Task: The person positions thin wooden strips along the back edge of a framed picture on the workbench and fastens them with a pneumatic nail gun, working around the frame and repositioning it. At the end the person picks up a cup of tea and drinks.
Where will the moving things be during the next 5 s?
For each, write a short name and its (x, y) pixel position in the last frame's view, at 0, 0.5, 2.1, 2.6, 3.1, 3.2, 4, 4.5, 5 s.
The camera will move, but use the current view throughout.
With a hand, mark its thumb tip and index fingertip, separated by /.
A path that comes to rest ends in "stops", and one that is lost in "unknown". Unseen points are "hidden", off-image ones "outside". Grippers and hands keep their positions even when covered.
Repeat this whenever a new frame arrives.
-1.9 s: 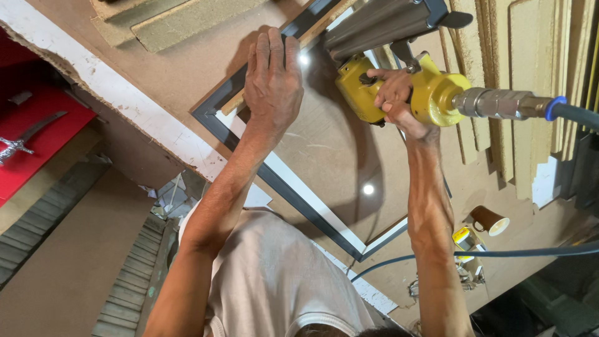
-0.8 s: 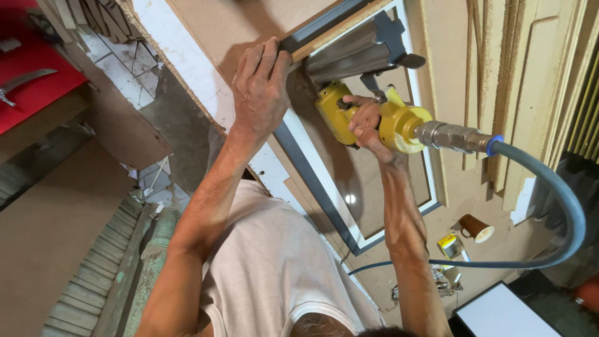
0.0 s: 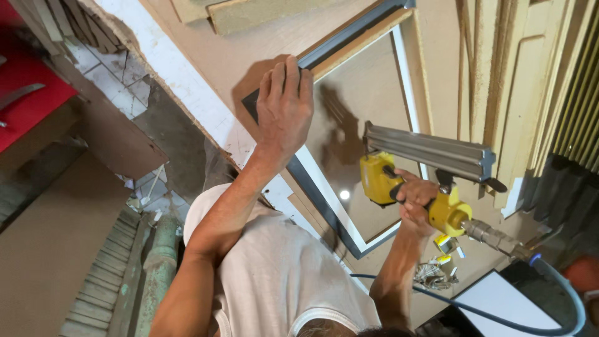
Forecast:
yellow pneumatic nail gun: (416, 178) (395, 274) (371, 280) (376, 292) (374, 288) (374, 289) (369, 288) (382, 294) (402, 244)
black picture frame with white mat: (342, 131) (335, 114) (353, 173) stops
short wooden strip: (342, 56) (285, 36) (409, 241) stops
long wooden strip: hidden hidden (459, 93) (447, 101) (433, 109) (431, 111) (385, 137) (374, 136) (378, 142)
left hand: (297, 90)/(298, 70) (325, 11)/outside (444, 156)/(444, 159) unknown
right hand: (408, 204)/(420, 203) (388, 281)/(399, 284) (370, 283)/(381, 285) (373, 295)/(379, 299) (372, 290)/(374, 295) (377, 289)/(379, 293) (364, 290)/(370, 292) (368, 289)/(378, 294) (393, 245)/(401, 247)

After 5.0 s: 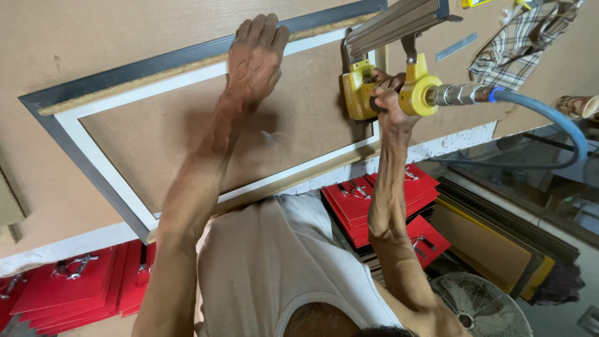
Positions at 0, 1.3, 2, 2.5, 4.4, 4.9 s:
yellow pneumatic nail gun: (391, 77) (325, 90) (327, 93) (293, 108) (262, 54) (228, 52)
black picture frame with white mat: (239, 122) (239, 122) (239, 122) (235, 114) (243, 83) (243, 83)
long wooden strip: (215, 61) (217, 56) (217, 56) (228, 45) (220, 10) (220, 10)
short wooden strip: (7, 192) (7, 192) (7, 192) (7, 192) (7, 192) outside
left hand: (269, 55)/(279, 33) (226, 57)/(230, 44) (232, 53)/(239, 47) (112, 82)/(116, 68) (31, 110)/outside outside
right hand: (385, 89)/(393, 82) (320, 108)/(330, 106) (322, 110)/(331, 108) (288, 123)/(297, 120) (268, 67)/(271, 57) (236, 68)/(237, 60)

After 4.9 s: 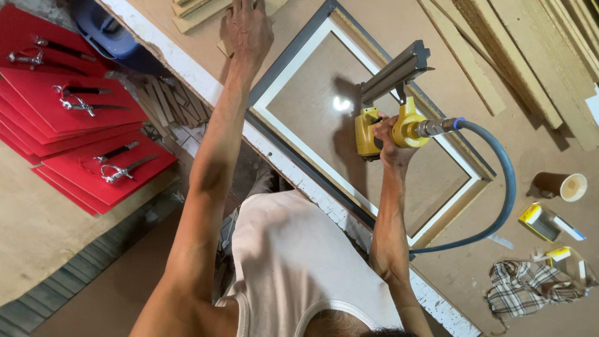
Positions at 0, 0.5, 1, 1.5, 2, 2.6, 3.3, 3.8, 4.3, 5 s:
yellow pneumatic nail gun: (390, 114) (388, 121) (392, 122) (399, 110) (387, 67) (394, 69) (349, 107) (354, 107) (435, 228) (474, 280)
black picture frame with white mat: (365, 136) (365, 136) (365, 136) (365, 136) (365, 136) (365, 136) (363, 148) (361, 147) (363, 136) (358, 140)
short wooden strip: (257, 19) (277, 48) (294, 72) (293, 76) (292, 73) (290, 80) (281, 76) (282, 76) (306, 60) (306, 60)
right hand: (382, 125)/(390, 122) (378, 130)/(388, 128) (379, 133)/(391, 128) (387, 124)/(396, 118) (376, 81)/(383, 81) (383, 82)/(387, 82) (336, 125)/(343, 126) (339, 125)/(344, 126) (417, 243)/(428, 249) (434, 289)/(419, 287)

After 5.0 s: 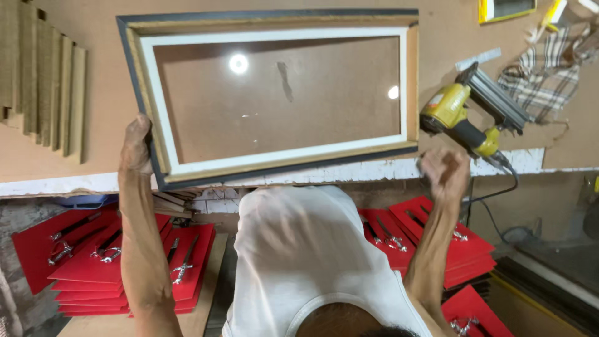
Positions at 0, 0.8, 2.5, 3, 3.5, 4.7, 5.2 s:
black picture frame with white mat: (276, 98) outside outside outside outside outside hidden
black picture frame with white mat: hidden hidden hidden hidden hidden outside (247, 83)
left hand: (147, 115)/(159, 111) outside unknown
right hand: (456, 148)/(442, 158) outside outside outside unknown

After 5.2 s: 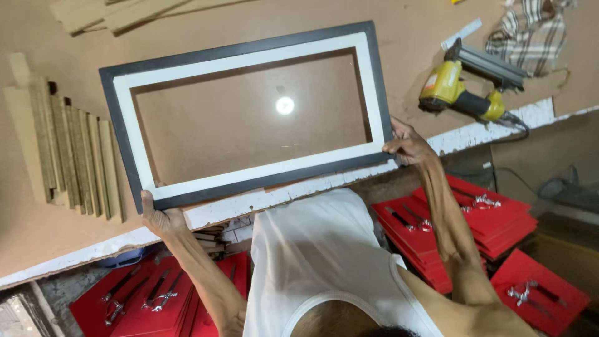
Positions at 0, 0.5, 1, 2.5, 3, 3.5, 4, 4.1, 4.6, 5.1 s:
yellow pneumatic nail gun: (468, 89) (468, 89) (468, 89) (462, 75) (460, 77) (439, 78) stops
black picture frame with white mat: (251, 114) (265, 122) (263, 117) (256, 120) stops
long wooden strip: hidden hidden hidden (243, 12) (211, 36) (218, 46) (218, 40) (218, 39) (224, 43) (224, 43)
left hand: (141, 191)/(146, 184) (233, 160)/(230, 153) (371, 137)/(371, 124) (256, 16)/(245, 8) (259, 25)/(251, 10) (264, 35)/(259, 30) (283, 18)/(276, 15) (292, 16)/(276, 18) outside (305, 11)/outside
right hand: (386, 147)/(378, 114) (393, 145)/(395, 139) (460, 132)/(460, 126) (489, 95)/(497, 83) (483, 93)/(498, 79) (440, 105)/(458, 87) (447, 99)/(457, 87) (447, 100)/(458, 90) (446, 100)/(456, 93) (451, 98)/(460, 94)

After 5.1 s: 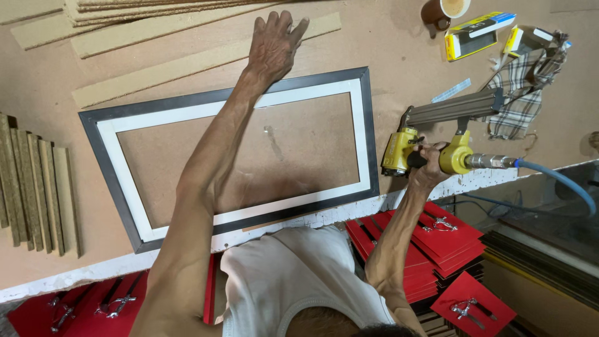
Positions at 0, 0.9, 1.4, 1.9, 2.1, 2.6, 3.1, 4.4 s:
yellow pneumatic nail gun: (431, 142) (430, 137) (431, 139) (434, 139) (434, 139) (437, 136) (412, 140) (349, 139)
long wooden strip: (211, 59) (211, 67) (232, 108) (229, 98) (236, 94) (240, 94) (231, 106) (222, 106)
left hand: (301, 36)/(305, 17) (239, 59)/(238, 55) (254, 101)/(261, 100) (251, 93)/(261, 87) (251, 92)/(261, 83) (252, 92)/(264, 83) (255, 103)/(259, 98) (264, 102)/(273, 92)
right hand: (433, 147)/(442, 145) (432, 142)/(437, 144) (434, 145)/(440, 142) (436, 146)/(446, 141) (435, 143)/(444, 133) (442, 140)/(456, 128) (410, 155)/(419, 146) (346, 149)/(351, 142)

